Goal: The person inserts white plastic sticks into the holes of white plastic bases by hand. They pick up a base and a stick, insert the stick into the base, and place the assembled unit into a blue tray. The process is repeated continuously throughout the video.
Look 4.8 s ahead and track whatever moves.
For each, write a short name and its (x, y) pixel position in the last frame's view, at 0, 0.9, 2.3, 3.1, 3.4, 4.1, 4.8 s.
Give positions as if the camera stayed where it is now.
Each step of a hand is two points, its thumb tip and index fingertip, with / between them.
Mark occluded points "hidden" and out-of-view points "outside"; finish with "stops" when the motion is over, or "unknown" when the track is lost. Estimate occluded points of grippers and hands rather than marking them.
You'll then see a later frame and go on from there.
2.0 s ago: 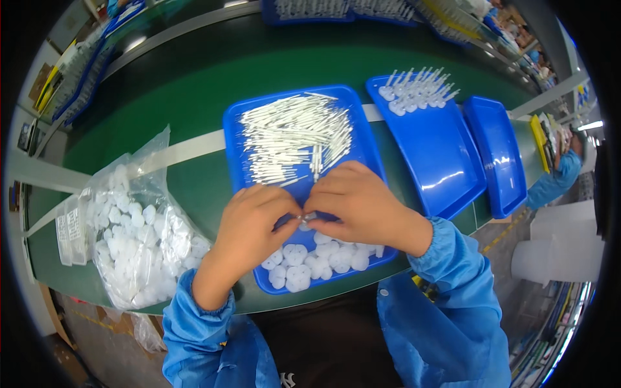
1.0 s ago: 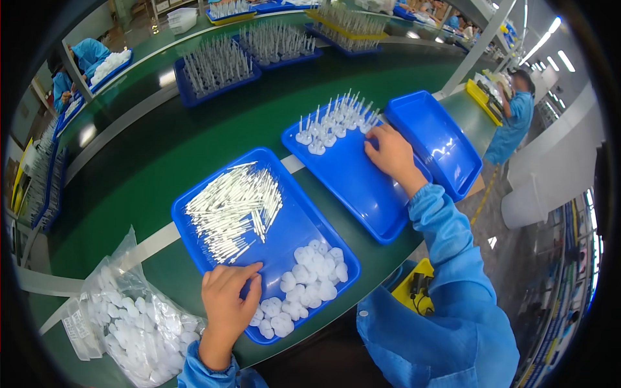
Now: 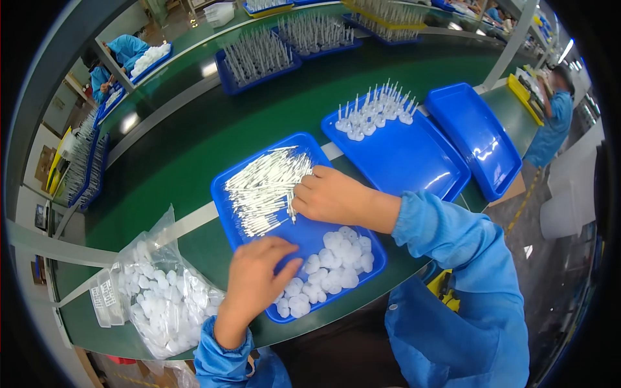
white plastic base: hidden (265, 216) (269, 215) (279, 221) (277, 221) (280, 226) (285, 227)
white plastic stick: hidden (282, 212) (297, 218) (306, 218) (284, 215) hidden hidden
left hand: (296, 264)/(295, 246) (269, 223)/(268, 205) (277, 228)/(262, 199) (282, 230)/(276, 206) (281, 231)/(273, 207) (279, 232)/(273, 212) (288, 241)/(279, 204)
right hand: (311, 206)/(308, 203) (285, 213)/(275, 204) (294, 223)/(287, 215) (290, 222)/(297, 218) (289, 220)/(289, 216) (295, 229)/(285, 211) (296, 225)/(294, 214)

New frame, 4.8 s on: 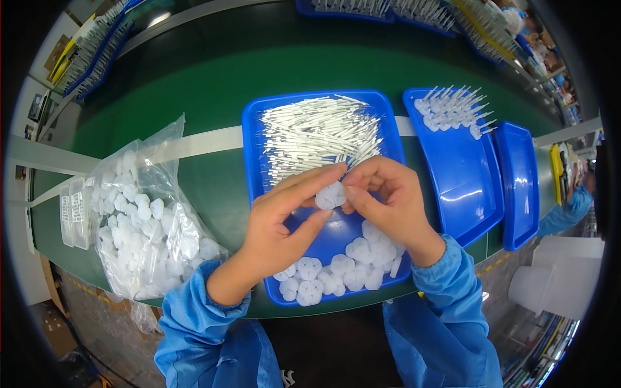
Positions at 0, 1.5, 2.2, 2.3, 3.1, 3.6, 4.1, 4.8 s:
white plastic base: (331, 196) (298, 170) (310, 178) (311, 178) (313, 178) (321, 188) (290, 164) (287, 160)
white plastic stick: hidden (315, 204) (332, 209) (332, 207) hidden hidden (311, 182) (295, 198)
white plastic stick: hidden (341, 189) (325, 180) (325, 179) (344, 185) hidden hidden (312, 188)
left hand: (325, 213)/(339, 168) (296, 183)/(301, 152) (305, 192)/(316, 162) (306, 193)/(316, 162) (320, 197)/(313, 159) (319, 206)/(322, 169) (286, 178)/(293, 150) (283, 188)/(290, 136)
right hand: (344, 199)/(345, 184) (335, 193)/(333, 183) (325, 193)/(330, 190) (325, 192)/(331, 190) (329, 188)/(332, 179) (332, 190)/(333, 173) (339, 205)/(340, 191) (345, 184)/(349, 172)

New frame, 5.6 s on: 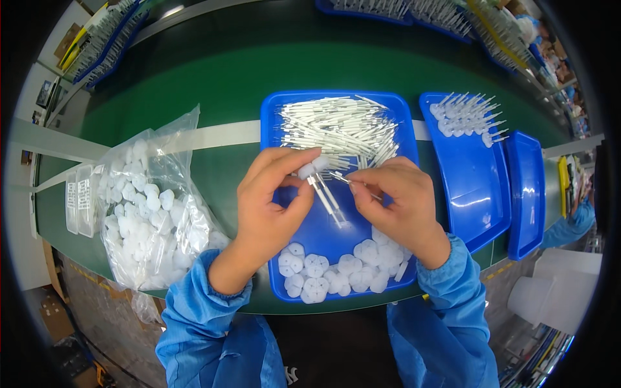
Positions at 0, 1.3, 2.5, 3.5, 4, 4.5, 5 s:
white plastic base: (313, 167) (328, 183) (331, 190) (351, 214) (349, 219) (477, 144) (482, 141)
white plastic stick: (325, 202) (342, 206) hidden hidden hidden hidden hidden
white plastic stick: (332, 198) (345, 202) hidden hidden hidden hidden hidden
left hand: (304, 183)/(316, 149) (316, 198)/(330, 167) (332, 207)/(339, 167) (315, 239)/(335, 185) (334, 211)/(340, 203) (305, 220)/(316, 216) (293, 217)/(302, 212)
right hand: (353, 187)/(354, 181) (341, 186)/(345, 183) (342, 196)/(341, 174) (370, 225)/(369, 213) (356, 219)/(361, 212) (478, 153)/(480, 153) (409, 194)/(412, 189)

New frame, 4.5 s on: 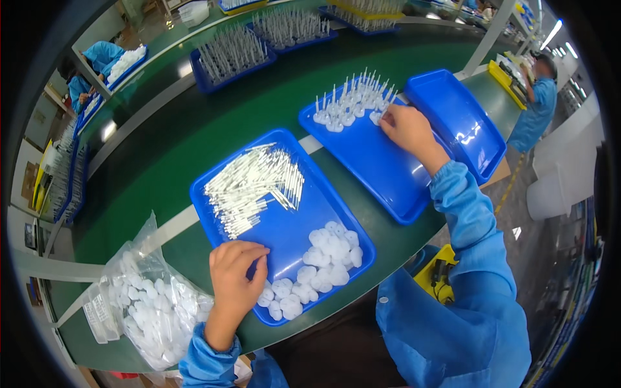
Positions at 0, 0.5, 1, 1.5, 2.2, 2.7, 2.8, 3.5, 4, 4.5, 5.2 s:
white plastic base: (264, 295) (264, 295) (264, 295) (277, 280) (243, 225) (246, 218) (251, 214) (250, 209) (255, 214) (257, 209) (262, 221)
white plastic stick: hidden hidden hidden (269, 197) (266, 204) (271, 209) (275, 205) (274, 206) (264, 207) (283, 205) (265, 198)
left hand: (261, 260)/(264, 253) (250, 262)/(253, 255) (295, 292)/(295, 268) (290, 283)/(299, 267) (242, 230)/(241, 214) (245, 225)/(241, 208) (248, 223)/(244, 204) (256, 222)/(248, 198) (258, 227)/(251, 203) (269, 221)/(251, 197) (274, 233)/(258, 203)
right hand: (382, 123)/(386, 122) (329, 197)/(329, 192) (269, 222)/(268, 219) (267, 200)/(265, 182) (256, 202)/(252, 192) (266, 217)/(263, 208) (270, 215)/(266, 204) (270, 212)/(271, 206) (271, 213)/(276, 211) (272, 211)/(273, 204) (274, 215)/(270, 207)

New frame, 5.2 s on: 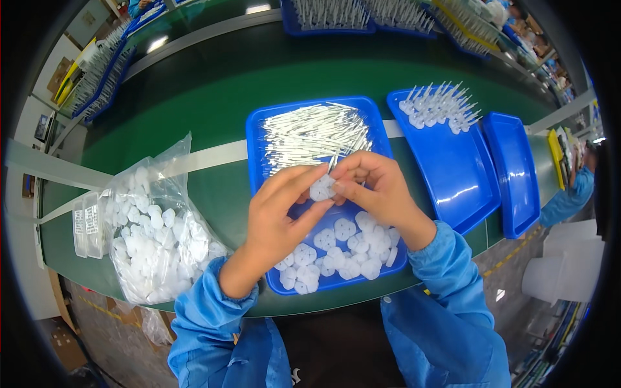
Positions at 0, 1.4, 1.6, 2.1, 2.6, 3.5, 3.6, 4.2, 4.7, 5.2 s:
white plastic base: (322, 188) (282, 170) (291, 173) (304, 173) (306, 170) (313, 187) (314, 186) (322, 185) (319, 182) (289, 160)
white plastic stick: (333, 165) (288, 205) (303, 199) (316, 206) (328, 190) (333, 202) (334, 202) hidden hidden (286, 189)
white plastic stick: hidden hidden (321, 178) (341, 189) (333, 175) (343, 188) (343, 189) hidden hidden (300, 181)
left hand: (325, 205)/(326, 167) (284, 176)/(281, 157) (289, 180)/(287, 161) (304, 181)/(303, 156) (306, 183)/(308, 155) (310, 198)/(317, 172) (314, 198)/(317, 171) (323, 201)/(323, 170) (313, 197)/(318, 169) (284, 171)/(283, 141)
right hand: (335, 187)/(332, 176) (319, 182)/(304, 165) (318, 188)/(311, 168) (328, 191)/(332, 180) (331, 185)/(335, 177) (326, 190)/(328, 185) (326, 190)/(328, 184) (335, 189)/(333, 170) (352, 198)/(355, 186) (355, 174)/(350, 169)

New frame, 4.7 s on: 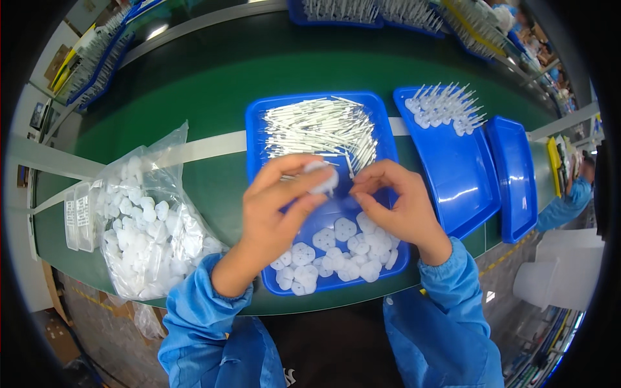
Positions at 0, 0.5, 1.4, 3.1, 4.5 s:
white plastic base: (321, 178) (290, 152) (298, 160) (323, 180) (327, 187)
white plastic stick: hidden (286, 183) (305, 194) hidden hidden
white plastic stick: hidden (301, 175) (319, 192) hidden hidden
white plastic stick: hidden (336, 161) (337, 175) hidden hidden
left hand: (314, 193)/(322, 164) (284, 164)/(285, 132) (298, 177)/(295, 142) (313, 194)/(325, 157) (309, 196)/(334, 164)
right hand: (354, 195)/(358, 183) (357, 170)/(352, 164) (334, 182)/(332, 170) (333, 185)/(331, 165) (334, 199)/(337, 177)

